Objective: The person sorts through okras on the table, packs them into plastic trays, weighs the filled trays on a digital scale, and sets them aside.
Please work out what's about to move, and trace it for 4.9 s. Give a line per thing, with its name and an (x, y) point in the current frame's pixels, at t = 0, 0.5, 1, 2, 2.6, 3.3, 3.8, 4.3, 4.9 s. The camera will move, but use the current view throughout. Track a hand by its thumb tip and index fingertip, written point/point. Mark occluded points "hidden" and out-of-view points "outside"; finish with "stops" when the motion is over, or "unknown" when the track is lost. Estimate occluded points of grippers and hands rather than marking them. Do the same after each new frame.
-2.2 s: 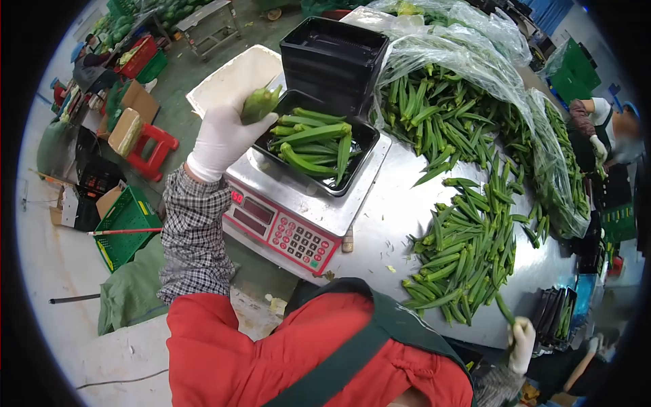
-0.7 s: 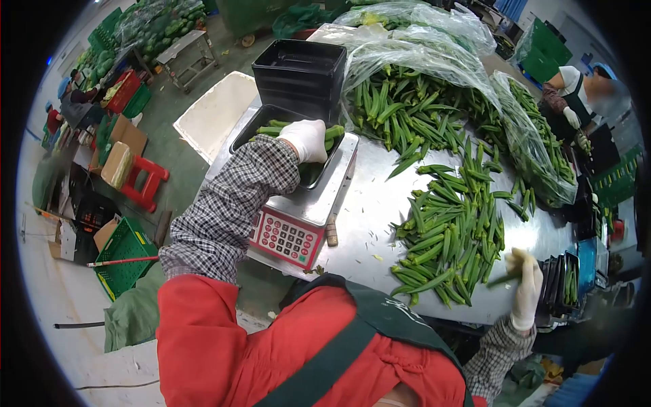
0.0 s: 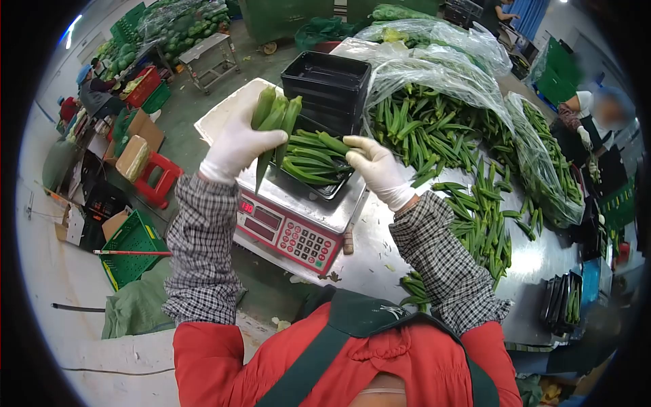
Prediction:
black plastic tray of okra: (313, 161) (313, 161) (313, 161) (313, 161) (313, 161) (313, 161) (313, 161) (320, 150) (327, 155)
small bunch of okra: (274, 120) (395, 224) (388, 248) hidden hidden hidden hidden hidden hidden
left hand: (288, 137)/(288, 108) (399, 225)/(401, 205) (395, 240)/(416, 229) (282, 144)/(300, 126) (264, 148)/(264, 134) (321, 141)/(327, 128) (302, 116)/(305, 100) (291, 154)/(281, 126) (283, 142)/(268, 119)
right hand: (355, 152)/(350, 142) (396, 238)/(394, 215) (469, 287)/(468, 274) (485, 323)/(489, 317) (488, 313)/(492, 307) (476, 311)/(480, 305) (480, 312)/(483, 306) (465, 262)/(466, 251) (423, 234)/(424, 223)

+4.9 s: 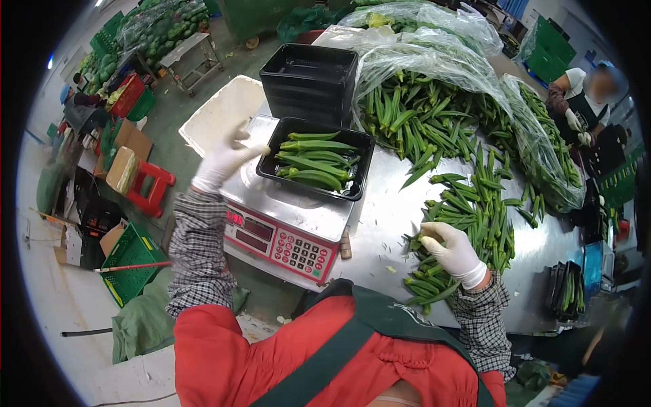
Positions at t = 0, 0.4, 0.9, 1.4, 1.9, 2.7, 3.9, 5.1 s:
black plastic tray of okra: (315, 158) (315, 158) (395, 189) (538, 295) stops
black plastic tray: (309, 64) (309, 64) (309, 64) (313, 65) (302, 69) (308, 170) stops
bunch of okra: hidden hidden hidden hidden hidden hidden (441, 280) (427, 272)
left hand: (264, 151)/(247, 125) (242, 141)/(232, 128) (311, 155)/(313, 142) (305, 82)/(310, 72) (308, 114)/(316, 98) (440, 305)/(448, 294) (445, 268)/(449, 276) (435, 262)/(441, 266)
right hand: (424, 240)/(424, 226) (400, 215)/(398, 205) (431, 222)/(422, 222) (528, 318)/(526, 317) (510, 303)/(512, 301) (501, 300)/(492, 299) (471, 295)/(469, 292) (501, 258)/(510, 252)

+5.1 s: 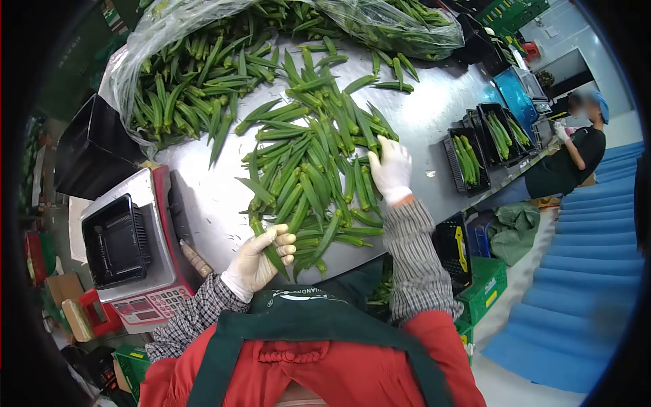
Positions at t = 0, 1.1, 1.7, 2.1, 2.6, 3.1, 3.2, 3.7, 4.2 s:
bunch of okra: (269, 247) (281, 246) (273, 228) (258, 213) (303, 221) (256, 217) (256, 218) (245, 220) (263, 224)
pair of okra pods: hidden hidden hidden hidden hidden (390, 116) (403, 109) (390, 93) (304, 205)
left hand: (269, 231)/(284, 227) (281, 229)/(296, 228) (273, 223)/(285, 213) (260, 204)/(263, 201) (300, 236)/(304, 199) (264, 215)/(268, 200) (263, 215)/(268, 200) (251, 217)/(260, 202) (251, 220)/(271, 200)
right hand: (374, 156)/(381, 142) (393, 199)/(390, 184) (373, 135)/(375, 125) (386, 134)/(389, 128) (325, 202)/(315, 191) (391, 127)/(395, 117) (397, 122)/(398, 113) (383, 110)/(384, 103) (292, 224)/(282, 208)

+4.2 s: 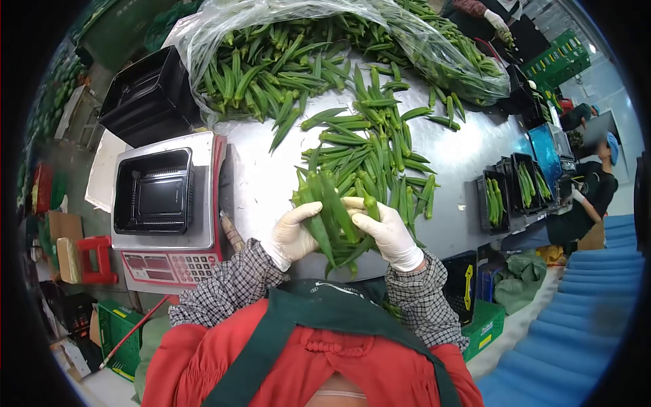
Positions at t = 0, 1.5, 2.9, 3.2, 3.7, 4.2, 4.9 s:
bunch of okra: (325, 212) (310, 222) (316, 224) (317, 224) (322, 227) (340, 222) (316, 207)
green okra pod: hidden hidden hidden hidden hidden (440, 205) (429, 183)
left hand: (318, 205)/(336, 193) (308, 210)/(327, 204) (313, 218)/(330, 203) (314, 219)/(330, 207) (318, 221)/(333, 211) (339, 223)/(350, 213) (305, 196)/(329, 191)
right hand: (356, 216)/(346, 202) (426, 271)/(437, 257) (406, 217)/(408, 213) (417, 204)/(423, 204) (418, 221)/(425, 219) (346, 250)/(358, 239) (428, 194)/(432, 180)

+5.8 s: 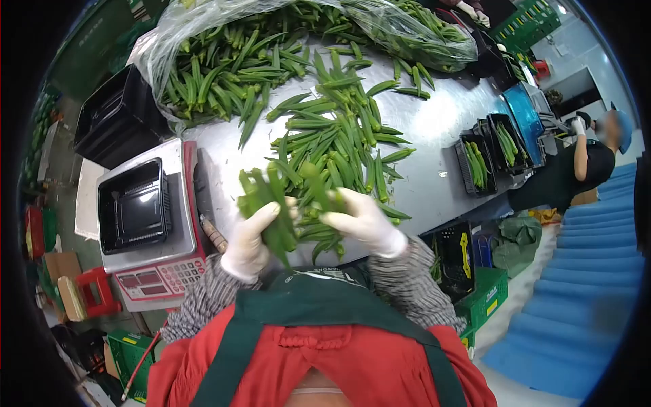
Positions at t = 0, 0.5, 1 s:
bunch of okra: (269, 207) (128, 198) (142, 203)
left hand: (269, 208)/(270, 187) (130, 214)/(118, 180) (211, 236)/(210, 203)
right hand: (332, 220)/(328, 208) (400, 199)/(407, 188) (411, 164)/(401, 158)

